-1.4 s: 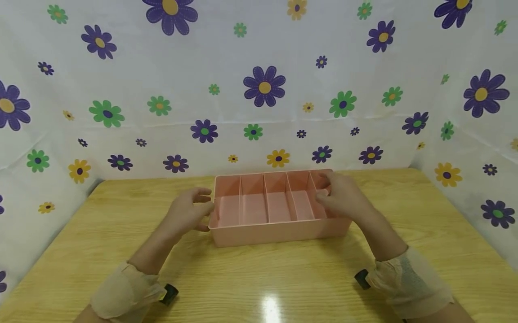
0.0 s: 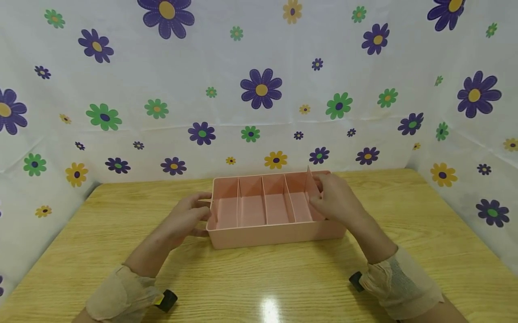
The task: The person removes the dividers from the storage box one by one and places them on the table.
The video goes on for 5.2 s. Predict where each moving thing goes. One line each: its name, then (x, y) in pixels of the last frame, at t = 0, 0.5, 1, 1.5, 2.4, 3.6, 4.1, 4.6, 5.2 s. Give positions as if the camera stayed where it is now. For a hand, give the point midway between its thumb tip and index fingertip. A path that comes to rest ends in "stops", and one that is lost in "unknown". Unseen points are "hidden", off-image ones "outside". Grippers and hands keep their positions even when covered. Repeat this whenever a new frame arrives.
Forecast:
pink plastic divider: (313, 190) (315, 186) (315, 185) (313, 185) (353, 155) (351, 192) (346, 182) (346, 180) hidden
right hand: (301, 188) (306, 183) (307, 182) (304, 181) (353, 154) (341, 197) (336, 185) (336, 176) (297, 167)

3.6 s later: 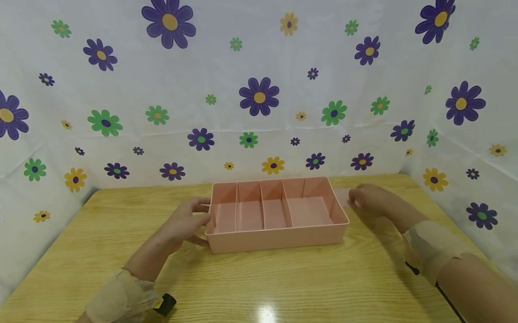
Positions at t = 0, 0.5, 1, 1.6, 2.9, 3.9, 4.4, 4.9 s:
pink storage box: (276, 216) (276, 216) (276, 217) (276, 217) (276, 217) (275, 216) (276, 217) (257, 221)
pink plastic divider: (346, 196) (342, 186) (341, 184) hidden (344, 185) stops
pink plastic divider: (287, 204) (287, 204) (287, 204) (287, 204) (287, 195) (329, 158) (353, 158) (351, 202)
left hand: (209, 206) (209, 205) (209, 206) (209, 206) (210, 205) (210, 205) (207, 206) (190, 210)
right hand: (337, 201) (332, 189) (332, 181) (294, 171) (275, 196) (320, 156) (343, 166) (340, 201)

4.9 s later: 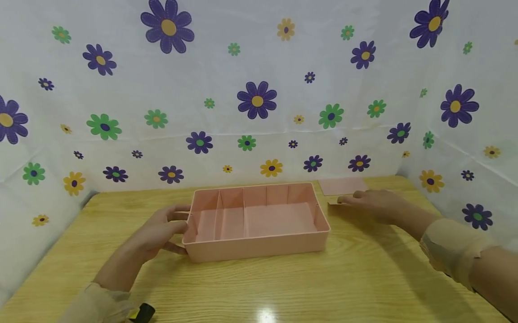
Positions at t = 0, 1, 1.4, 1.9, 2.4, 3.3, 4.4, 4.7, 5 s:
pink plastic divider: (244, 212) (244, 212) (244, 212) (244, 212) (244, 212) (232, 209) (257, 168) (301, 154) (330, 156)
right hand: (338, 203) (330, 205) (328, 205) (325, 179) (245, 201) (233, 222) (256, 170) (291, 158) (325, 159)

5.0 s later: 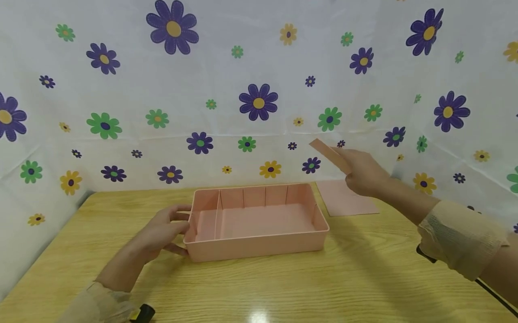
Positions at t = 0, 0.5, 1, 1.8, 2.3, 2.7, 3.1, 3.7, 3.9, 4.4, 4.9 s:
pink plastic divider: (332, 157) (350, 174) (357, 220) (357, 231) (357, 227) stops
right hand: (325, 160) (348, 177) (354, 218) (346, 230) (345, 226) (345, 226) (345, 226) (345, 225) (345, 217) (308, 182) (240, 194)

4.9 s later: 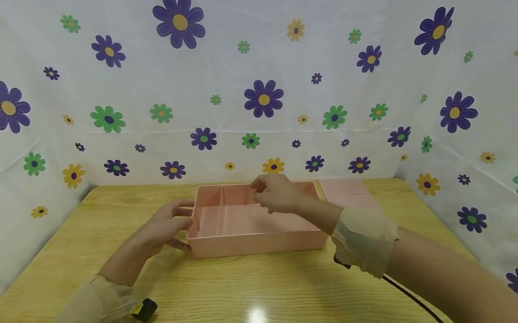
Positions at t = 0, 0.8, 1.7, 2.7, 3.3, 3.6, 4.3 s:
pink plastic divider: (221, 211) (221, 210) (221, 203) (242, 170) (324, 161) (359, 177) (371, 262)
right hand: (244, 191) (214, 225) (205, 206) (227, 172) (311, 163) (347, 187) (368, 257)

